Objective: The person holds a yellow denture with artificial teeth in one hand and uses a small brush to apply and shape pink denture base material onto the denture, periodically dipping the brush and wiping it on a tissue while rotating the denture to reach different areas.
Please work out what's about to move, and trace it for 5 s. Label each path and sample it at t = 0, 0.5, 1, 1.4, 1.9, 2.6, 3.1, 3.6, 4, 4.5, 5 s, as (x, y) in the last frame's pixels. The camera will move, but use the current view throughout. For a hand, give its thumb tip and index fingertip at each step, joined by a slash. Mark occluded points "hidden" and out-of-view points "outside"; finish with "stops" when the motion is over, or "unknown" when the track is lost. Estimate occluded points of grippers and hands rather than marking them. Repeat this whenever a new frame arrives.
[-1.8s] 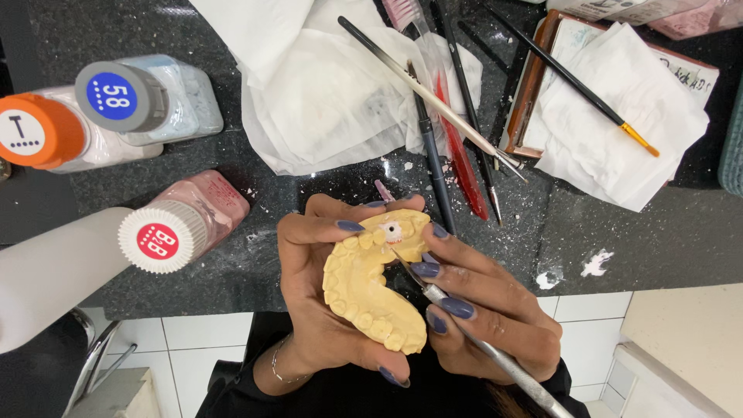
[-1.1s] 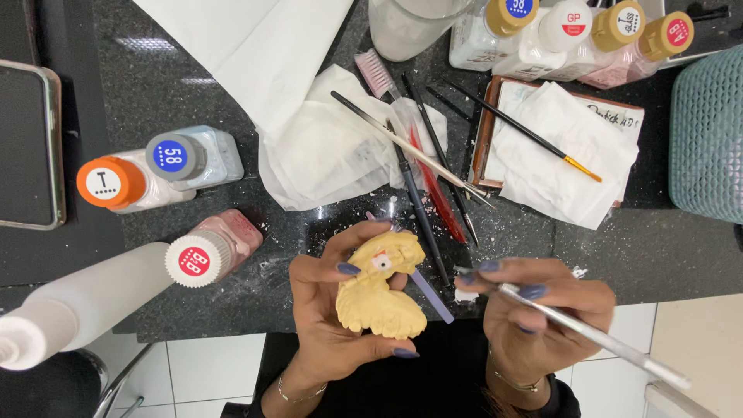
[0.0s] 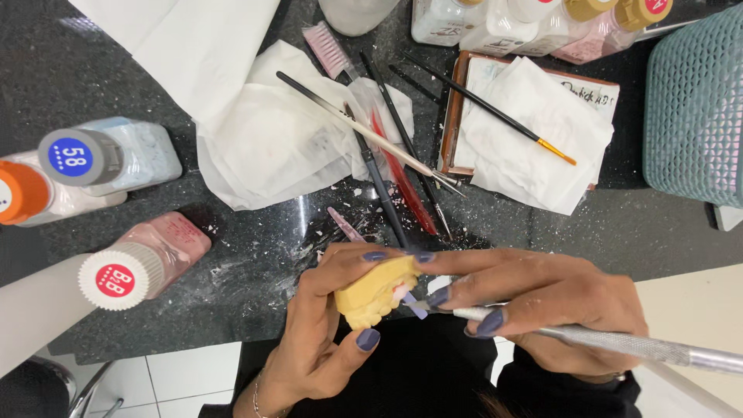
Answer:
yellow dental model: (374, 291) (382, 317) (379, 318) (378, 319) (378, 318) (374, 323) (374, 324) (375, 325) (376, 326) (376, 319) (377, 318)
silver craft knife: (580, 336) (593, 366) (592, 357) (590, 350) (589, 335) (579, 363) (568, 376) (567, 371) (571, 361) (543, 380) (544, 375)
left hand: (380, 329)/(368, 267) (385, 342)/(391, 283) (384, 344)/(385, 285) (383, 342)/(384, 284) (382, 344)/(384, 286) (376, 357)/(373, 289) (381, 358)/(376, 291) (382, 358)/(376, 293) (383, 357)/(378, 293) (385, 357)/(371, 290) (386, 355)/(369, 292)
right hand: (495, 332)/(499, 314) (503, 339)/(503, 336) (496, 335)/(502, 335) (489, 328)/(501, 326) (494, 355)/(486, 329) (495, 375)/(490, 354) (474, 361)/(493, 345) (476, 359)/(494, 340) (484, 356)/(492, 341) (480, 369)/(497, 355) (476, 364)/(493, 352)

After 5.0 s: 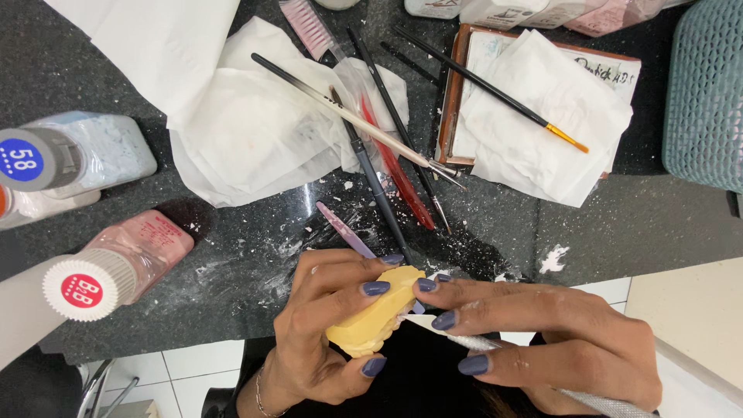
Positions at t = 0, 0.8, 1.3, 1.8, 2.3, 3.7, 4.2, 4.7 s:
yellow dental model: (373, 313) (371, 313) (371, 313) (371, 313) (372, 312) (370, 309) (355, 299) (336, 278)
silver craft knife: (546, 377) (539, 377) (545, 373) (544, 367) (526, 377) (501, 343) (552, 327) (514, 343)
left hand: (383, 351)/(365, 287) (382, 351)/(362, 289) (382, 350)/(363, 290) (381, 351)/(362, 292) (380, 351)/(363, 292) (377, 341)/(358, 287) (390, 338)/(348, 255) (385, 291)/(298, 275)
right hand: (474, 364)/(492, 352) (475, 360)/(495, 346) (481, 364)/(460, 334) (478, 345)/(499, 337) (468, 370)/(481, 353) (508, 340)/(523, 320) (482, 300)/(506, 285) (436, 321)/(443, 313)

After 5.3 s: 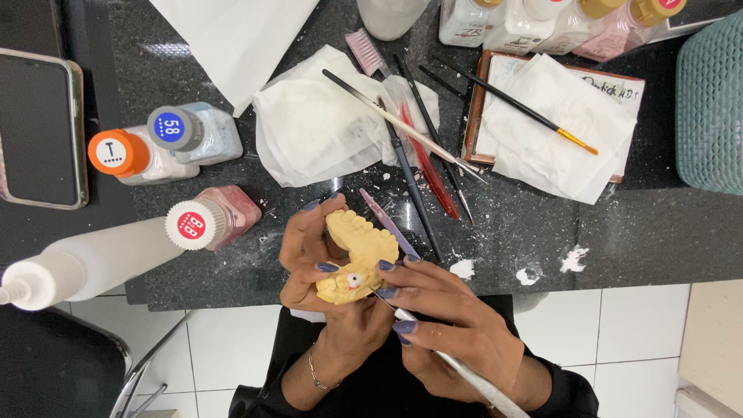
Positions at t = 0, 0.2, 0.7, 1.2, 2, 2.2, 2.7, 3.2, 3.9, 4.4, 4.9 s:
yellow dental model: (363, 255) (365, 255) (364, 255) (363, 255) (364, 259) (368, 259) (377, 262) (376, 262) (383, 264) (420, 266) (416, 269)
silver craft knife: (453, 361) (452, 360) (453, 356) (451, 360) (491, 361) (558, 360) (514, 360) (511, 345) (558, 312) (631, 128) (612, 135)
left hand: (403, 262)/(327, 260) (398, 273)/(362, 262) (385, 275)/(376, 274) (395, 262)/(345, 263) (397, 262)/(325, 263) (399, 263)/(331, 265) (416, 271)/(341, 269) (417, 272)/(342, 270) (416, 283)/(344, 265) (439, 292)/(391, 246) (442, 285)/(393, 256)
right hand: (401, 339)/(417, 323) (402, 334)/(417, 320) (397, 333)/(413, 319) (396, 337)/(410, 321) (428, 350)/(440, 327) (490, 330)/(489, 301) (434, 343)/(436, 331) (425, 337)/(432, 331) (511, 302)/(519, 276) (596, 152)/(618, 155) (459, 347)/(441, 314)

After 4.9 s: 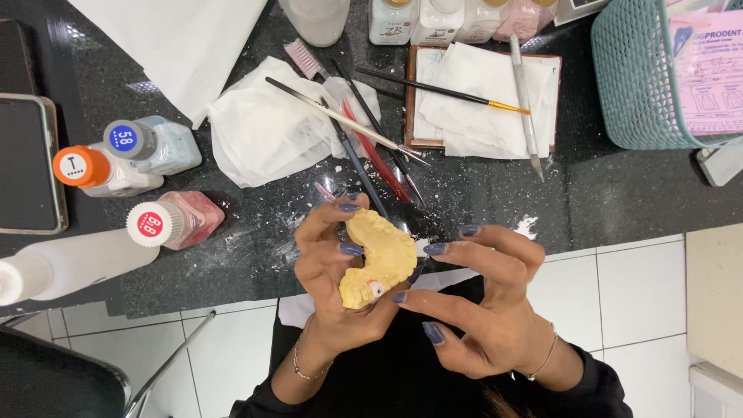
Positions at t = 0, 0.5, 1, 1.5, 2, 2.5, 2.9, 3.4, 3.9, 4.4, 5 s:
yellow dental model: (383, 255) (384, 259) (380, 257) (356, 254) (335, 263) (285, 205) (292, 203) (297, 193) (312, 196) (293, 187) (276, 187)
dark blue-gray brush: (358, 170) (358, 170) (358, 170) (358, 170) (358, 170) (358, 170) (425, 195) outside outside (435, 130) (417, 184)
left hand: (413, 271)/(355, 243) (416, 272)/(356, 246) (411, 276)/(346, 235) (374, 307)/(322, 207) (279, 235)/(322, 204) (238, 239)/(248, 182) (227, 214)/(260, 178) (264, 227)/(268, 172) (263, 207)/(301, 154) (248, 208)/(278, 151) (224, 201)/(252, 158)
right hand: (434, 328)/(412, 297) (423, 323)/(402, 294) (423, 300)/(422, 260) (384, 276)/(391, 239) (379, 261)/(357, 237) (376, 195)/(362, 158) (436, 158)/(408, 173) outside outside (430, 104)/(407, 117) (408, 179)/(390, 159)

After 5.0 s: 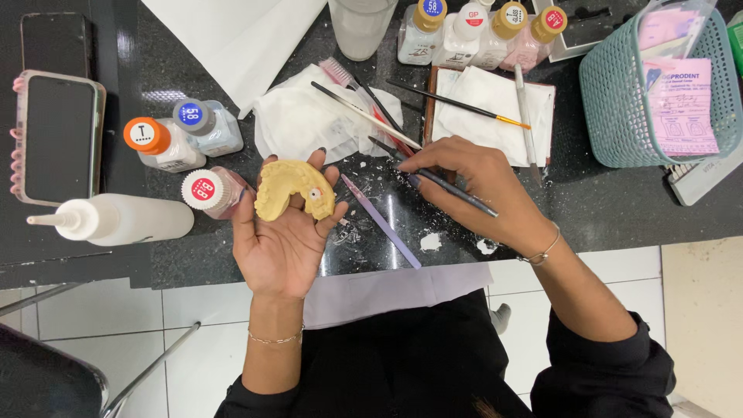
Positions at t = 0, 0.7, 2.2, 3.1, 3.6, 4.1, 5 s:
yellow dental model: (294, 186) (278, 202) (281, 208) (280, 212) (283, 207) (281, 208) (278, 211)
dark blue-gray brush: (434, 178) (396, 193) (411, 280) (416, 294) (498, 103) (450, 92) (383, 289)
purple plastic spatula: (381, 221) (381, 221) (375, 242) (377, 250) (449, 37) (404, 151) (364, 250)
left hand: (244, 194)/(275, 157) (236, 205)/(256, 176) (240, 206)/(259, 183) (239, 209)/(260, 189) (242, 207)/(261, 182) (238, 208)/(259, 180) (236, 210)/(257, 187)
right hand: (418, 183)/(403, 165) (392, 203)/(370, 186) (406, 280)/(404, 276) (413, 306)/(413, 296) (483, 48)/(486, 64) (432, 15)/(409, 9) (386, 300)/(382, 296)

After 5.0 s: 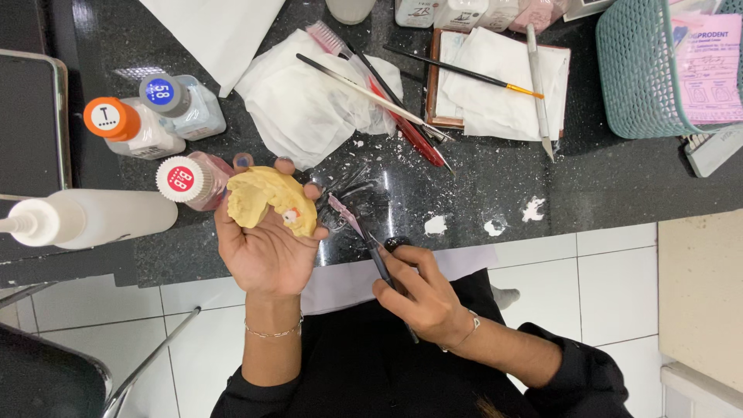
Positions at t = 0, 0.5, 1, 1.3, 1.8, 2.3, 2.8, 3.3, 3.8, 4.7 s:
dark blue-gray brush: (385, 274) (400, 285) (382, 283) (376, 281) (382, 280) (386, 284) (395, 283) (405, 277) (415, 274) hidden
purple plastic spatula: (363, 233) (369, 241) (352, 241) (350, 243) (360, 233) (358, 241) (366, 240) (374, 234) (381, 230) hidden
right hand: (388, 283)/(383, 279) (394, 294)/(393, 297) (374, 290)/(377, 288) (371, 279)/(377, 284) (379, 286)/(378, 282) (385, 291)/(388, 291) (379, 267)/(387, 283) (391, 265)/(401, 284) (399, 258)/(406, 280) unknown

